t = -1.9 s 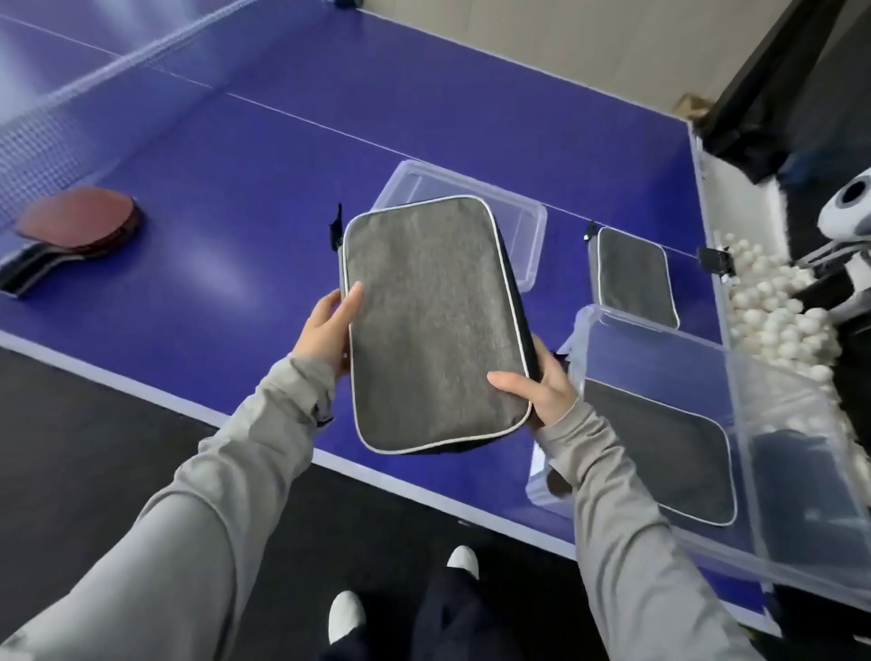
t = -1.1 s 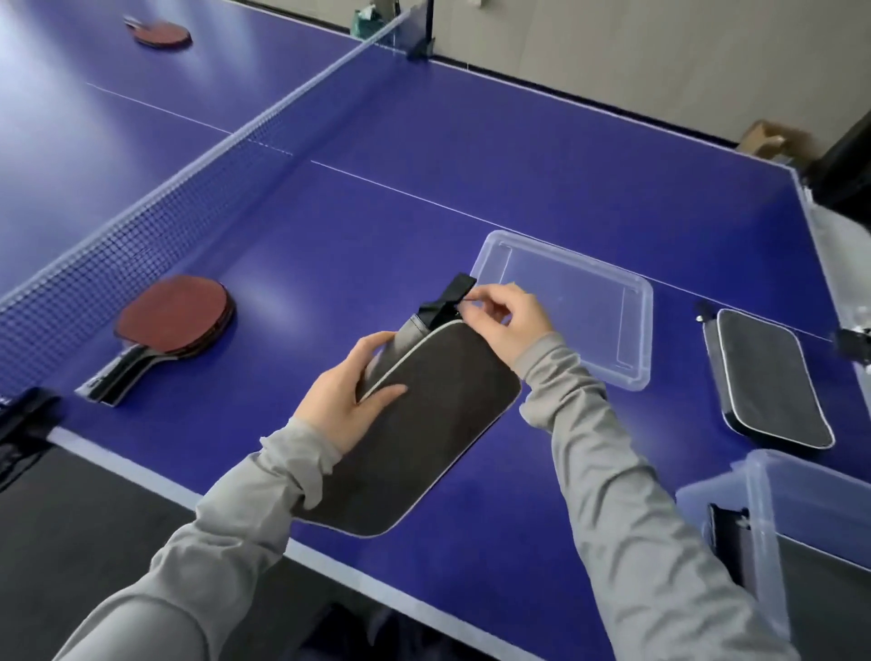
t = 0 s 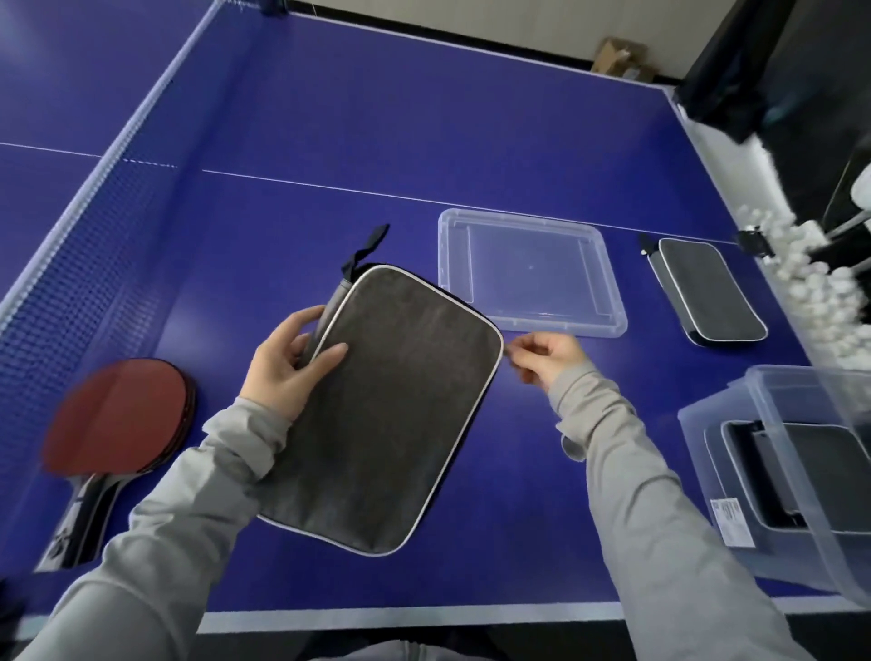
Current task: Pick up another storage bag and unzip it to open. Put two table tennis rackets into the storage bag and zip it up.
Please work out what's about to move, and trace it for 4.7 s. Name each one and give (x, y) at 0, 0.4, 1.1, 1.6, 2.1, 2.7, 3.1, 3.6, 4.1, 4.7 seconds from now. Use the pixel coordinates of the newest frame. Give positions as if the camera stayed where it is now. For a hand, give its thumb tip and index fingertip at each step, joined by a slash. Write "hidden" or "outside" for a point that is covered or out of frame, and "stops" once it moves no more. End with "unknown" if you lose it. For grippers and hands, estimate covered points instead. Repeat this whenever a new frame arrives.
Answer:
gray zippered racket bag with white piping: (382, 409) (393, 372) (423, 351) (434, 365) (457, 440) (469, 429) (442, 463) stops
left hand: (347, 346)/(335, 311) (322, 317)/(305, 305) (348, 340)/(319, 353) (365, 363)/(335, 377) (393, 387)/(387, 378) (475, 414)/(462, 380) (324, 446)/(309, 419) (365, 467)/(329, 413) (409, 513)/(383, 444) (136, 499)/(69, 464)
right hand: (504, 353)/(510, 351) (492, 385)/(494, 386) (506, 450)/(509, 452) (485, 474)/(489, 479) (536, 424)/(522, 428) (483, 429)/(482, 421) (557, 446)/(557, 444) (542, 477)/(557, 446) (491, 502)/(494, 453) (523, 486)/(543, 448)

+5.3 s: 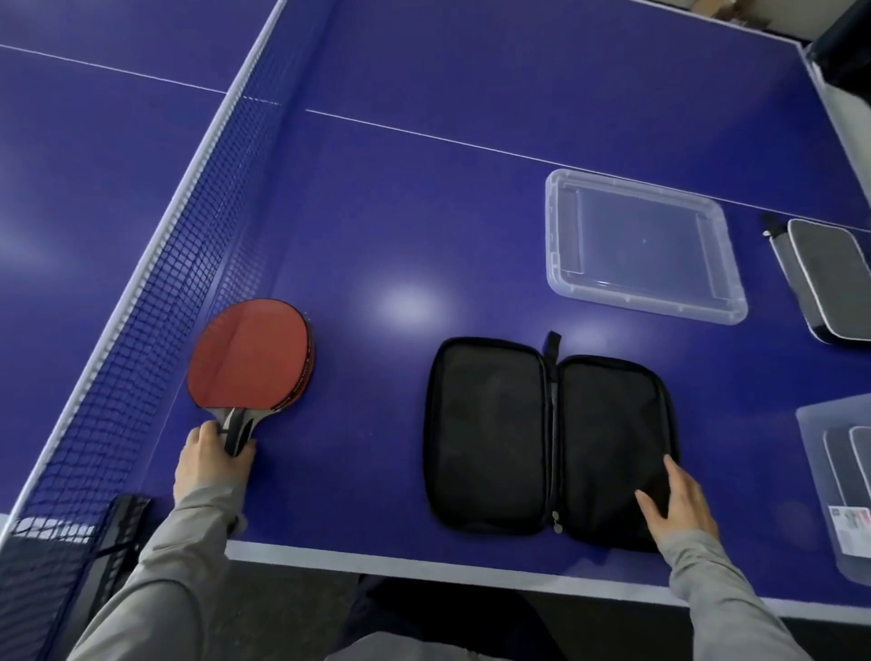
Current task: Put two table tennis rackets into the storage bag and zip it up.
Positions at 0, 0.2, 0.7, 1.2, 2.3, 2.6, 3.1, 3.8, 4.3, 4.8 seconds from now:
gray zippered racket bag with white piping: (551, 443) (551, 443) (551, 443) (551, 443) (551, 443) (540, 439) (634, 459) (620, 447) (606, 448) (628, 456)
stacked pair of red table tennis rackets: (249, 367) (269, 357) (507, 377) (607, 418) (613, 417) (613, 417) (613, 417) hidden hidden hidden
left hand: (251, 442)/(221, 444) (272, 432)/(247, 444) (502, 460)/(478, 454) (615, 487)/(589, 477) (495, 460)/(449, 451) (450, 468)/(424, 463) (608, 513)/(605, 470) (588, 456)/(546, 438) (610, 433)/(567, 424) (637, 445)/(598, 419)
right hand: (639, 494)/(670, 459) (643, 489)/(673, 456) (682, 490)/(705, 454) (677, 491)/(689, 450) (676, 492)/(684, 453) (675, 492)/(684, 453) (694, 472)/(697, 447) (692, 464)/(700, 467) (680, 471)/(679, 447) (708, 473)/(700, 442)

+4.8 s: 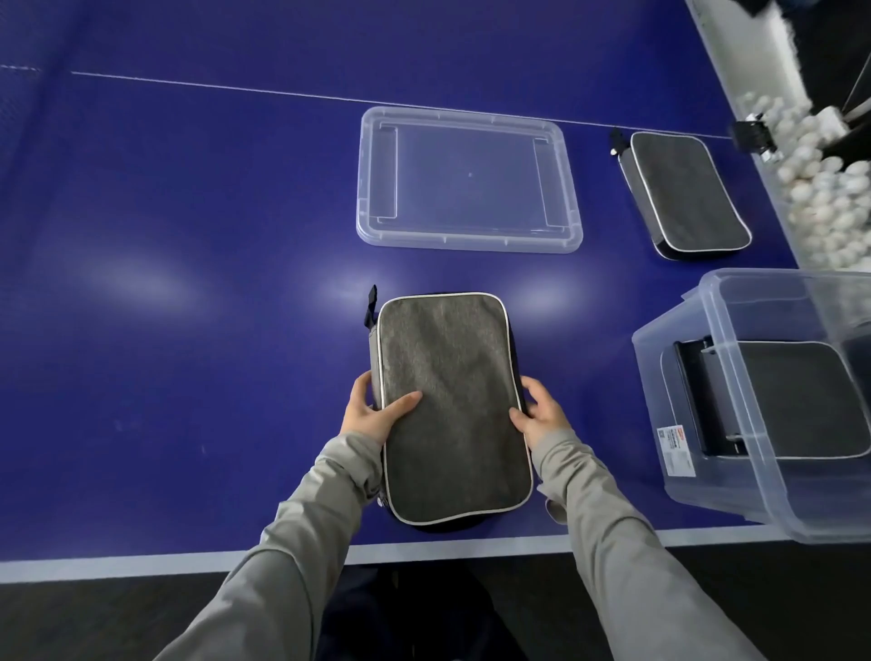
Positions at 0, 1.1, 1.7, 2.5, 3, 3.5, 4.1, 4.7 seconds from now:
gray zippered racket bag with white piping: (450, 408) (371, 319) (369, 316) (402, 361) (388, 409) (359, 395) stops
left hand: (420, 393)/(388, 372) (356, 325)/(325, 343) (337, 316)/(307, 324) (349, 354)/(338, 319) (349, 399)/(352, 327) (339, 379)/(356, 307) (346, 390)/(349, 332) (368, 383)/(374, 325)
right hand: (513, 413)/(511, 381) (435, 426)/(440, 432) (498, 393)/(502, 398) (508, 319)/(513, 321) (524, 288)/(525, 284) (500, 295)/(499, 291) (500, 312)/(497, 306) (454, 264)/(445, 261)

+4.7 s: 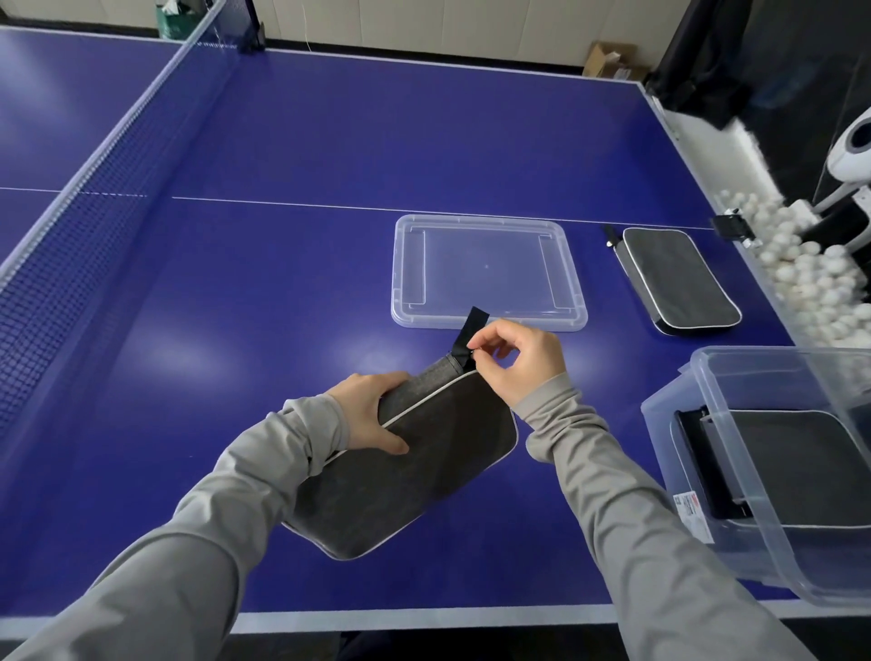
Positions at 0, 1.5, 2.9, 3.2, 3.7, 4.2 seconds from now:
gray zippered racket bag with white piping: (404, 457) (666, 462) outside outside (853, 466) (822, 467)
left hand: (409, 448)/(414, 398) (600, 410)/(598, 376) (849, 434)/(817, 378) (837, 475)/(779, 423) (781, 483)/(710, 434) (767, 494)/(695, 443)
right hand: (480, 349)/(473, 348) (726, 458)/(741, 431) outside outside outside outside

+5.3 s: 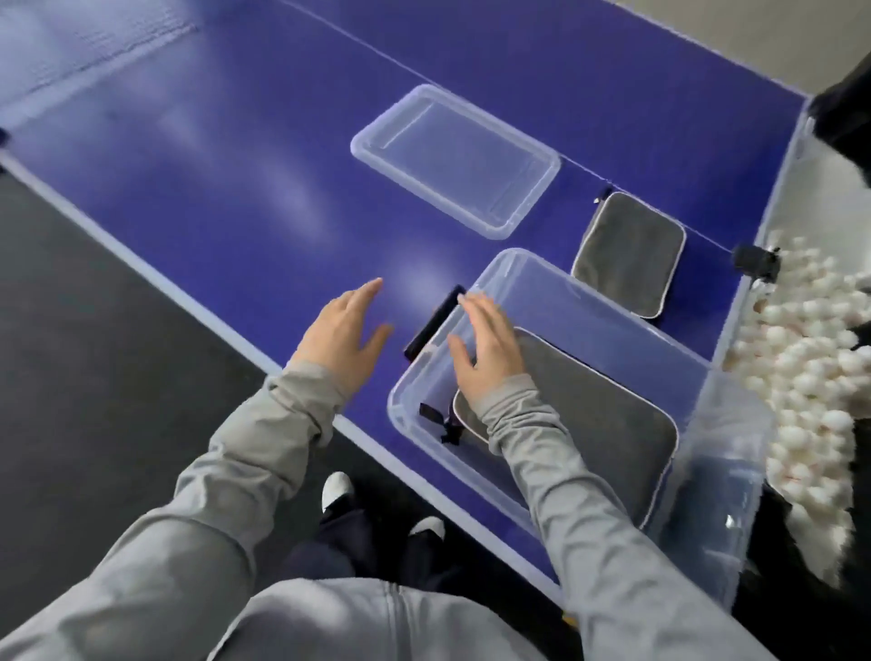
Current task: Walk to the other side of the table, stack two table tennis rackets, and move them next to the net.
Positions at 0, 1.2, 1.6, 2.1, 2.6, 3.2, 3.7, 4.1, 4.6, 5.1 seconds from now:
left hand: (387, 325)/(377, 280) outside outside outside outside outside outside outside outside outside
right hand: (454, 336)/(462, 299) (85, 445)/(106, 434) outside/(17, 343) outside outside outside outside outside outside outside

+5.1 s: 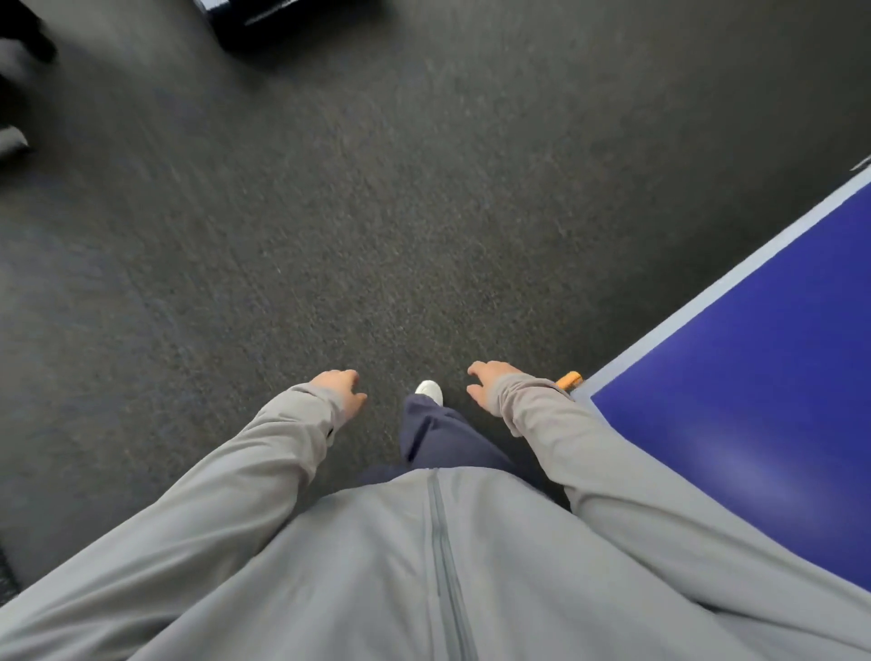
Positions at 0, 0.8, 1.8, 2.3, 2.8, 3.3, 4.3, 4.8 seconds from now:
left hand: (362, 389)/(351, 374) (488, 127)/(492, 128) (800, 94)/(798, 95) outside outside outside outside outside
right hand: (470, 383)/(472, 369) (579, 206)/(586, 214) (821, 143)/(823, 164) outside outside outside outside outside

